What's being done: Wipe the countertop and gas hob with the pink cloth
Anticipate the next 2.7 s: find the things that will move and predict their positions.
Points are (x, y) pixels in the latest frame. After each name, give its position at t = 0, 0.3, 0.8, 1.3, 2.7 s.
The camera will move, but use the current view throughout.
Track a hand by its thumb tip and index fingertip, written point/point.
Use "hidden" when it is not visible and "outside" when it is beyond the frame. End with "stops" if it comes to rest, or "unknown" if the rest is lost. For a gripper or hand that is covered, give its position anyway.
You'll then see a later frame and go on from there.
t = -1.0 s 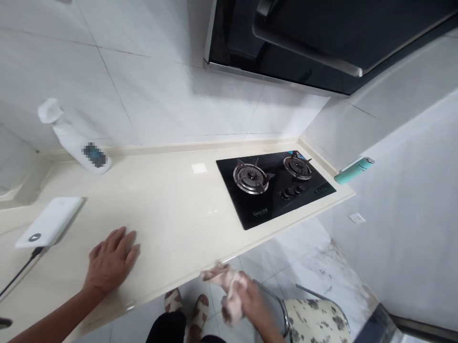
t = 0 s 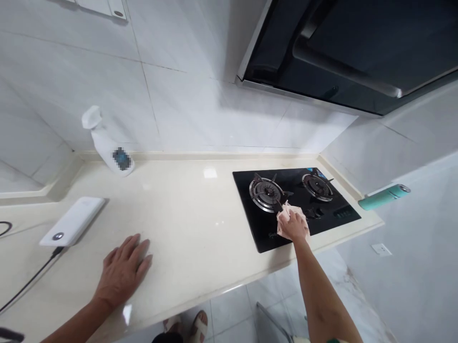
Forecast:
pink cloth: (292, 220) (273, 232) (236, 327) hidden (224, 250)
right hand: (284, 216)/(289, 213) (263, 234)/(270, 230) (242, 336)/(241, 319) unknown

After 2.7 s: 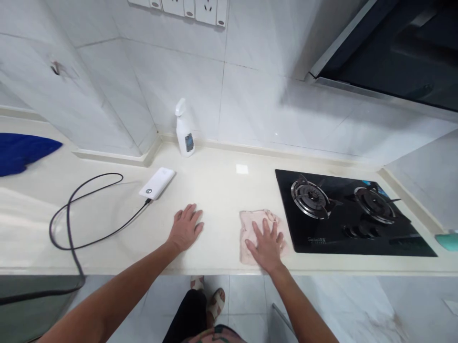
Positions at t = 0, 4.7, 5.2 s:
pink cloth: (259, 234) (278, 170) (275, 194)
left hand: (200, 223)/(201, 213) (284, 181)/(286, 178) (285, 213)/(286, 203)

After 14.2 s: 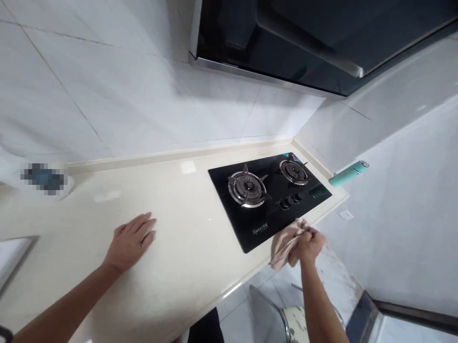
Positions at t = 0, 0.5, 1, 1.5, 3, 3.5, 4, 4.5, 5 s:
pink cloth: (288, 243) (290, 231) (203, 276) (212, 261) (155, 253) (176, 195) (104, 313) (178, 207) (217, 253)
left hand: (151, 232)/(156, 222) (151, 232)/(156, 222) (153, 233)/(157, 223) (146, 244)/(151, 231) outside/(61, 319) outside/(60, 318) outside/(24, 341) outside outside
right hand: (307, 229)/(301, 228) (289, 221)/(294, 216) (198, 286)/(193, 269) (211, 249)/(217, 232) (156, 239)/(150, 239) (166, 192)/(172, 182) outside (171, 199)/(168, 193) (216, 272)/(212, 262)

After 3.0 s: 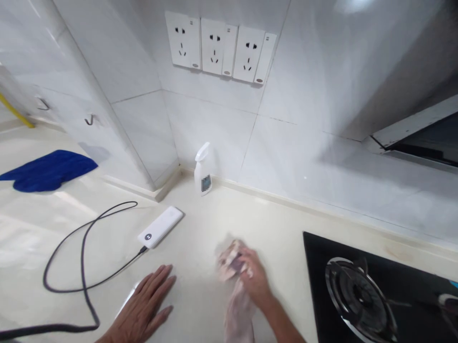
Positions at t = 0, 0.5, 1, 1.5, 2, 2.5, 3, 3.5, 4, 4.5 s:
pink cloth: (236, 281) (265, 231) (190, 298) (264, 246) (284, 342) (253, 276) (171, 328) (168, 325) (82, 332) outside
left hand: (168, 303)/(176, 277) (172, 309)/(177, 277) (166, 312)/(165, 279) (158, 319)/(163, 291) (142, 317)/(143, 291) (145, 320)/(148, 294) (172, 328)/(177, 299) (193, 317)/(195, 282) (111, 322)/(119, 301) outside
right hand: (243, 270)/(236, 262) (259, 223)/(265, 216) (160, 318)/(159, 304) (262, 234)/(260, 225) outside (236, 262)/(241, 248) (234, 314)/(232, 293) outside/(298, 331) outside/(297, 330) outside/(297, 329)

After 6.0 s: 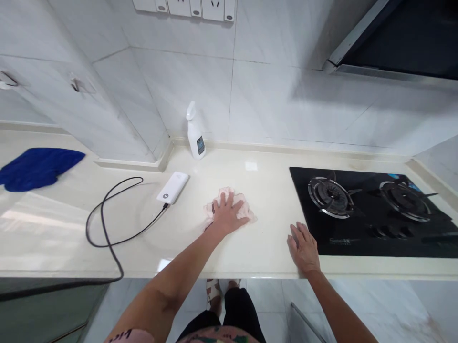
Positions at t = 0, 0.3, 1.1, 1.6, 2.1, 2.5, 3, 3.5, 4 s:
pink cloth: (229, 210) (185, 254) (239, 258) (223, 250) (252, 221) (248, 251) (240, 226) (278, 202) (294, 253)
left hand: (248, 221)/(242, 204) (193, 269)/(196, 248) (258, 291)/(263, 260) (229, 248)/(237, 236) (270, 209)/(270, 203) (261, 242)/(265, 232) (216, 214)/(218, 203) (202, 222)/(205, 210) (203, 222)/(206, 210)
right hand: (290, 238)/(291, 227) (290, 238)/(290, 228) (290, 236)/(290, 226) (291, 235)/(289, 227) (298, 235)/(294, 224) (299, 234)/(293, 228) (222, 231)/(225, 215) (273, 200)/(276, 192) (288, 266)/(289, 260)

